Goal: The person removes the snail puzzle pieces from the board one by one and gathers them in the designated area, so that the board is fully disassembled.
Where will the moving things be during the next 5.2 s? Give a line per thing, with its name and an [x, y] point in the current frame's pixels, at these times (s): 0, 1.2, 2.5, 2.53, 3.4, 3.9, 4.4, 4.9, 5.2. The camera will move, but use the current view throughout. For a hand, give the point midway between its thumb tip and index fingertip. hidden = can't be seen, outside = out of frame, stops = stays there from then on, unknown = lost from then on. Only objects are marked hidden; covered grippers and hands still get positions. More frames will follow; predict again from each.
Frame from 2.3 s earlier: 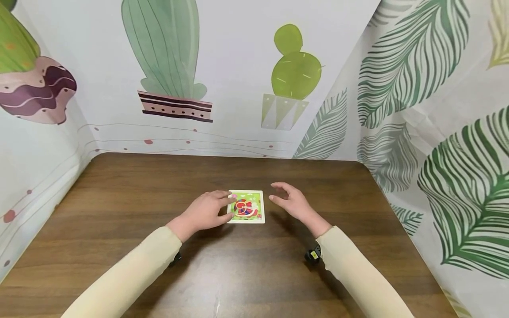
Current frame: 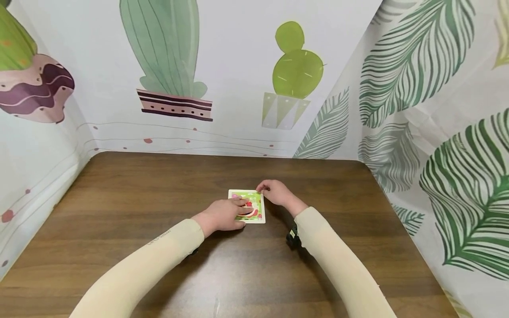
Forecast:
green corner puzzle piece: [256, 197] [256, 196] [257, 196] [257, 196] [257, 195] [260, 194] [272, 194] [285, 193] [293, 194]
right hand: [260, 192] [260, 192] [258, 193] [258, 193] [258, 191] [262, 189] [274, 189] [287, 189] [296, 190]

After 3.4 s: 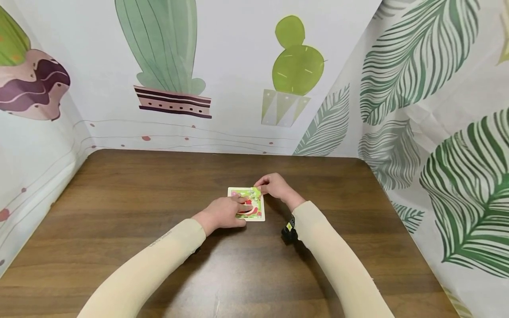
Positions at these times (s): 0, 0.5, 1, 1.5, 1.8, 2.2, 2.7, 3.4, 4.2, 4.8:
green corner puzzle piece: [256, 193] [260, 191] [271, 192] [285, 191] [293, 191] [301, 192] [310, 193] [317, 193] stops
right hand: [257, 188] [262, 187] [274, 187] [287, 186] [296, 187] [303, 188] [312, 190] [319, 190] stops

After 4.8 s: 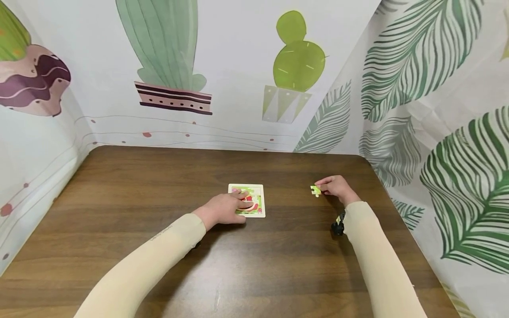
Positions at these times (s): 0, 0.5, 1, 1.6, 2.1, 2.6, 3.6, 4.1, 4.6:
right hand: [318, 187] [318, 187] [318, 187] [311, 175] [277, 177] [257, 183] [253, 187] stops

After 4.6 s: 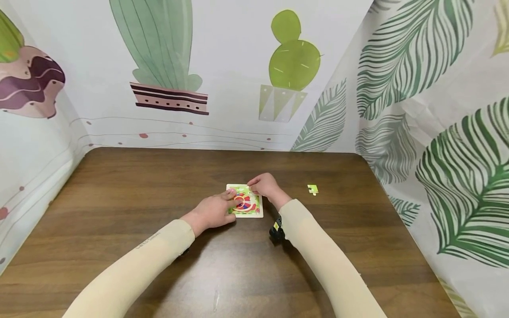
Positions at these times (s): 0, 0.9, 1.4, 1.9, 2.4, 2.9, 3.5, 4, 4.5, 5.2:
green and red edge puzzle piece: [245, 191] [245, 191] [245, 190] [245, 189] [245, 189] [251, 188] [266, 187] [280, 184] [290, 185] [294, 187]
right hand: [249, 188] [249, 188] [249, 187] [249, 187] [250, 186] [256, 185] [271, 184] [286, 182] [295, 182] [299, 185]

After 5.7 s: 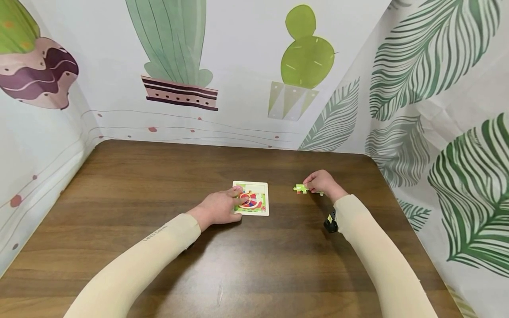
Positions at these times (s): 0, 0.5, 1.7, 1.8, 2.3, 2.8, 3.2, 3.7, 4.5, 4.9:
right hand: [306, 187] [306, 187] [307, 187] [307, 187] [304, 180] [283, 175] [276, 176] [260, 180] [248, 183] [247, 183]

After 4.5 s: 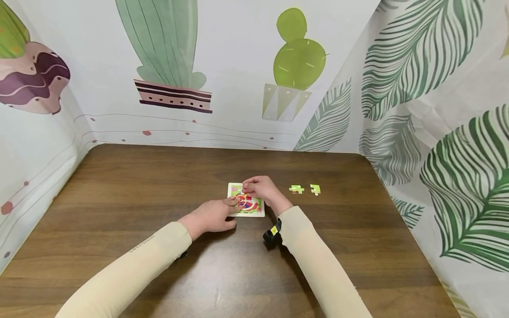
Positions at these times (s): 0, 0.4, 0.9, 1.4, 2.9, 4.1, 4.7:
green and pink corner puzzle piece: [236, 189] [236, 189] [236, 189] [236, 188] [238, 187] [271, 184] [274, 186]
right hand: [244, 185] [242, 185] [242, 184] [240, 185] [241, 185] [274, 180] [278, 183]

